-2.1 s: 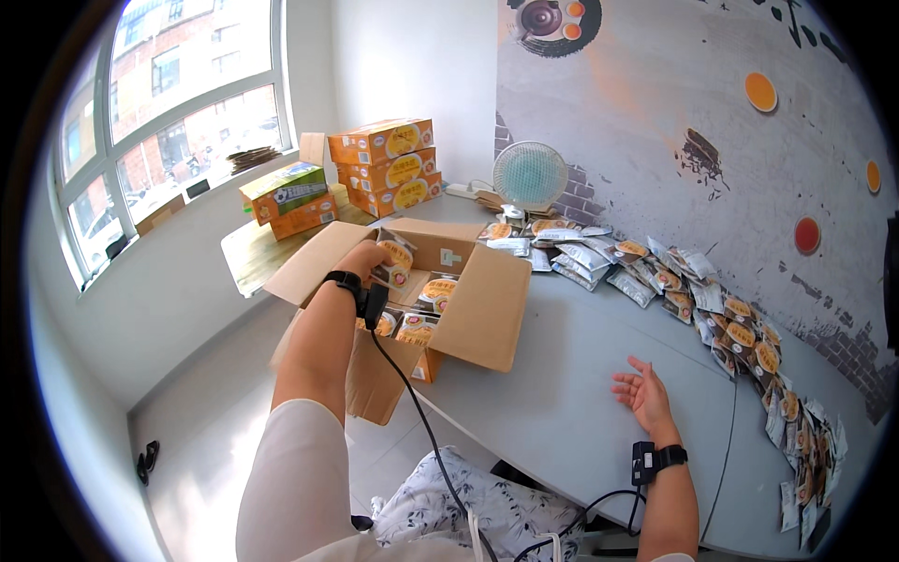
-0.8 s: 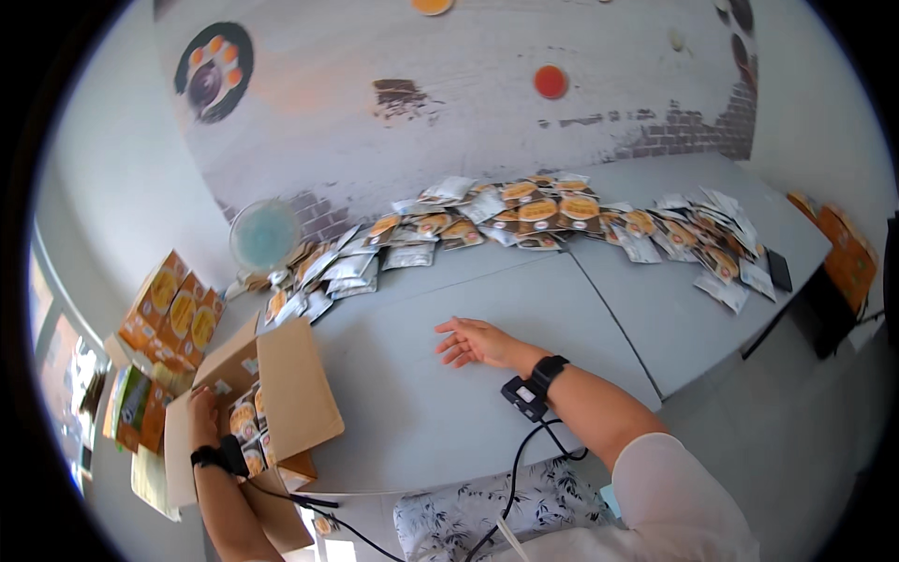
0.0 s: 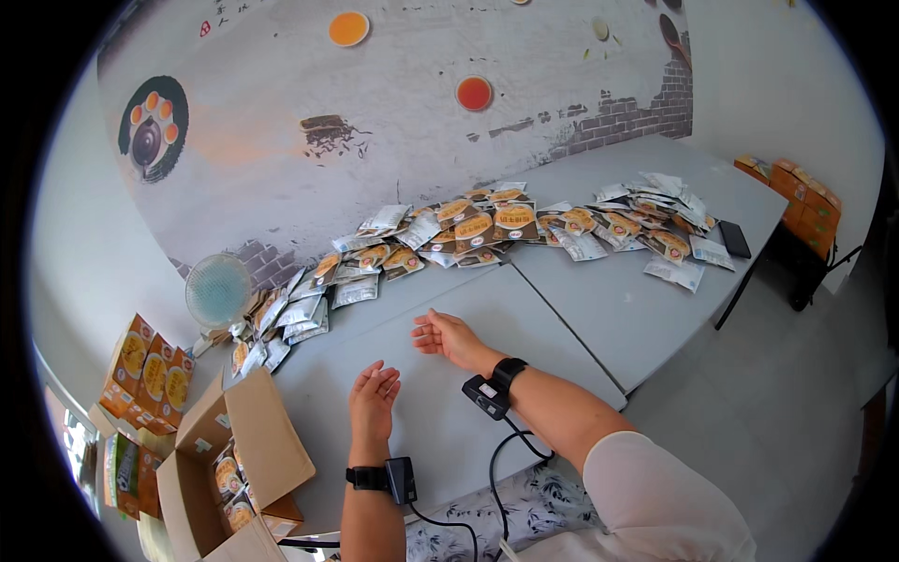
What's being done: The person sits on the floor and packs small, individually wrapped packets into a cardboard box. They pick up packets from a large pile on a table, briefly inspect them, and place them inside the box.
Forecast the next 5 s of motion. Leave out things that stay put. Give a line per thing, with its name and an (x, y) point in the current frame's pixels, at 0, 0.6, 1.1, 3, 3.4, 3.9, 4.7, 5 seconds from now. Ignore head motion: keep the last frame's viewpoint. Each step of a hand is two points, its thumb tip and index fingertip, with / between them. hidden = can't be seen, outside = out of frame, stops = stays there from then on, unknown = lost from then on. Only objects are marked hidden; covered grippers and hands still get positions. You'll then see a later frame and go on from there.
brown and orange milk packet: (514, 216) (514, 216) (519, 210) (379, 355) (391, 357) (410, 368) stops
left hand: (375, 371)/(381, 363) (373, 372)/(380, 366) (390, 356)/(398, 354) (394, 370)/(389, 350) (407, 380)/(394, 357) (419, 390)/(410, 364) (413, 375)/(412, 360) (408, 375)/(407, 361)
right hand: (433, 310)/(417, 323) (526, 236)/(519, 242) (536, 213)/(533, 221) (416, 353)/(408, 345) (421, 374)/(415, 350) (436, 329)/(429, 341) (427, 362)/(424, 349) (423, 366)/(418, 349)

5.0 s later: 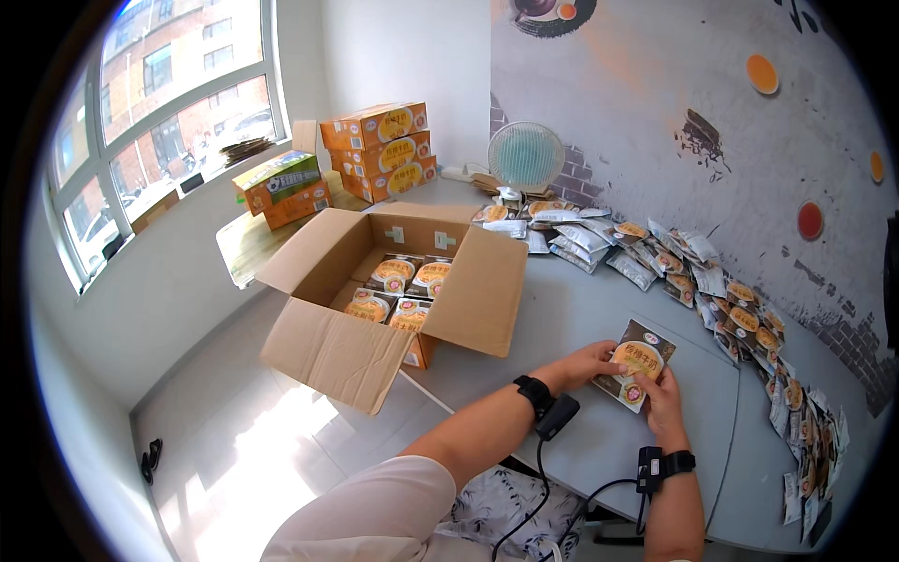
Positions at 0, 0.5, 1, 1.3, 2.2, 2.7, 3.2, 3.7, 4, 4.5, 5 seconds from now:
brown and orange milk packet: (635, 364) (640, 342) (509, 201) (424, 215) (430, 270) stops
left hand: (626, 367)/(630, 357) (632, 345)/(631, 328) (508, 207)/(503, 196) (425, 217)/(419, 212) (421, 274)/(419, 269) (436, 284)/(422, 275) (444, 209)/(441, 206) (612, 310)/(616, 310) (621, 354)/(618, 364) (618, 356)/(598, 366) (622, 355)/(601, 367)
right hand: (640, 374)/(645, 358) (681, 355)/(654, 355) (678, 354)/(649, 358) (675, 357)/(647, 361) (669, 357)/(645, 360) (673, 357)/(652, 360) (673, 357)/(651, 360) (659, 358)/(636, 360) (660, 358)/(636, 359) (670, 360)/(648, 360) (743, 342)/(733, 345)

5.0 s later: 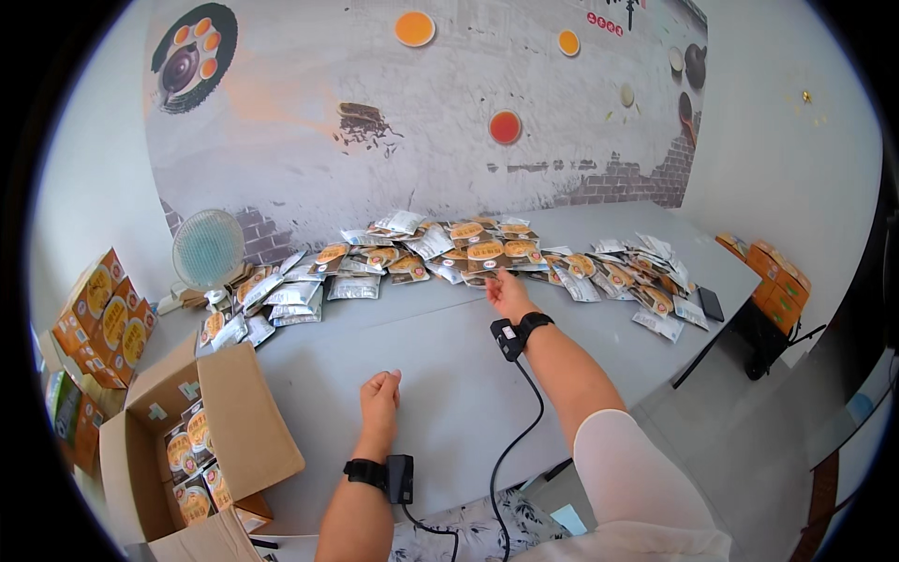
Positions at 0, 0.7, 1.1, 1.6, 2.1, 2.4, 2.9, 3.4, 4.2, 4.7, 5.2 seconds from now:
brown and orange milk packet: (485, 251) (484, 249) (423, 292) (438, 384) (412, 353) (415, 348) (413, 348) (407, 367) (213, 391) (193, 471) (214, 476)
left hand: (398, 372)/(390, 396) (401, 371)/(394, 395) (377, 362)/(393, 381) (376, 361)/(415, 373) (387, 367)/(407, 367) (410, 376)/(411, 362) (406, 374)/(406, 366) (398, 361)/(406, 358) (222, 378)/(221, 360) (191, 465)/(193, 462) (218, 475)/(218, 474)
right hand: (499, 267)/(492, 276) (503, 249)/(499, 252) (470, 280)/(465, 287) (457, 337)/(445, 348) (452, 329)/(425, 339) (430, 366)/(423, 341) (429, 367)/(421, 340) (431, 379)/(420, 352) (445, 337)/(427, 348) stops

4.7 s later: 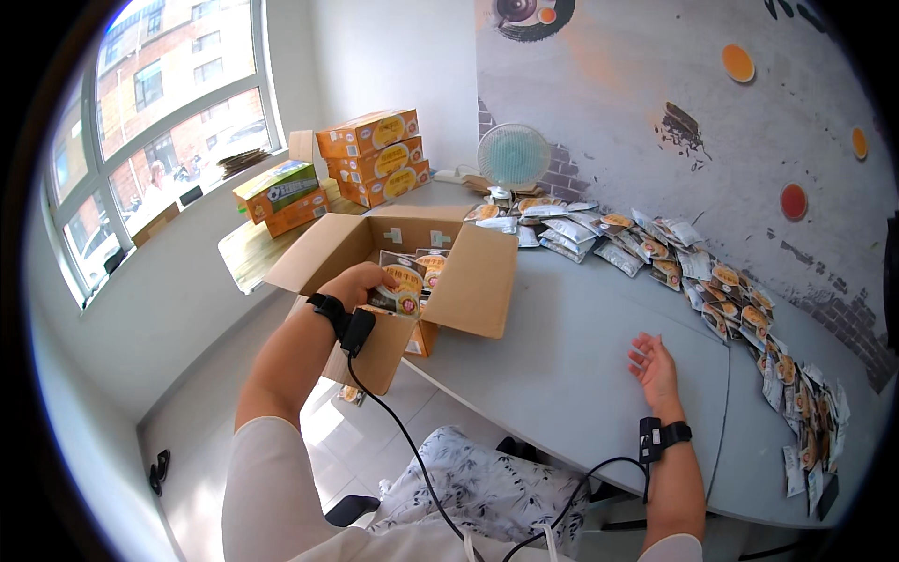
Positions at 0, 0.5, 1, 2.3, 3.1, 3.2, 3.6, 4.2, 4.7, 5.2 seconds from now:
brown and orange milk packet: (399, 284) (411, 299) stops
brown and orange milk packet: hidden hidden hidden hidden (750, 307) (755, 310) (673, 275) (606, 314) (608, 326) (599, 332)
left hand: (396, 281)/(399, 282) (411, 302)/(410, 303) (445, 256)/(435, 251) (606, 338)/(588, 349) (610, 345)/(593, 358) (613, 346)/(596, 359) (611, 332)/(611, 352) (604, 319)/(609, 312) (612, 340)/(607, 316) (594, 308)/(599, 315)
right hand: (660, 336)/(641, 337) (660, 337)/(641, 337) (659, 339)/(641, 338) (726, 325)/(716, 327) (753, 320)/(749, 323) (758, 321)/(754, 323) (699, 313)/(694, 317) (597, 368)/(604, 350) (615, 353)/(615, 354) (604, 360)/(608, 357)

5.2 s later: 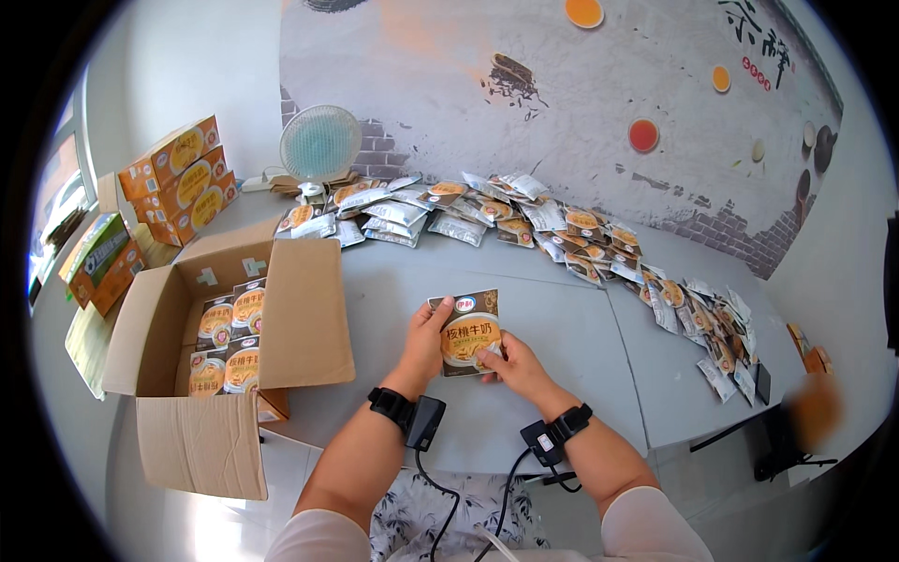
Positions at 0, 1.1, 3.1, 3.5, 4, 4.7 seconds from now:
brown and orange milk packet: (468, 333) (470, 332) (206, 372) stops
left hand: (449, 299)/(456, 305) (469, 323)/(461, 304) (197, 316)/(195, 311) (383, 258)/(385, 251) (466, 315)/(473, 314) (479, 326)/(478, 346)
right hand: (480, 352)/(481, 345) (511, 320)/(497, 325) (502, 318)/(487, 326) (508, 318)/(491, 327) (510, 317)/(491, 324) (552, 260)/(542, 267)

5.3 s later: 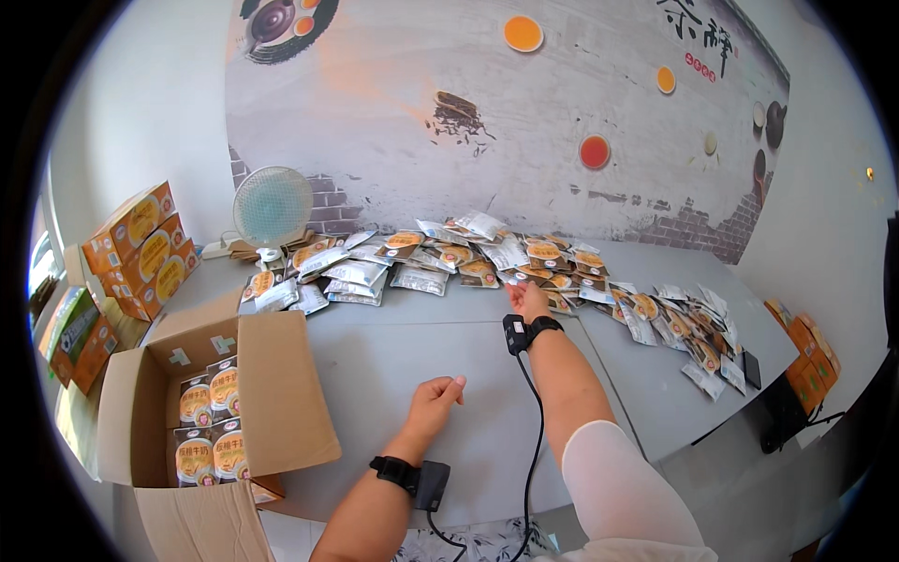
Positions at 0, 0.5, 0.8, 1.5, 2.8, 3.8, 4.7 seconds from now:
brown and orange milk packet: (514, 280) (505, 282) (499, 348) (471, 365) (466, 378) (177, 354) (194, 389)
left hand: (462, 378)/(459, 403) (458, 372)/(459, 396) (426, 355)/(460, 376) (454, 380)/(461, 370) (470, 395)/(463, 371) (178, 360)/(171, 343) (187, 405)/(183, 402)
right hand: (530, 281)/(518, 284) (535, 276)/(528, 283) (550, 324)/(565, 347) (524, 362)/(499, 358) (503, 375)/(492, 357) (529, 350)/(510, 354) (532, 354)/(514, 358)

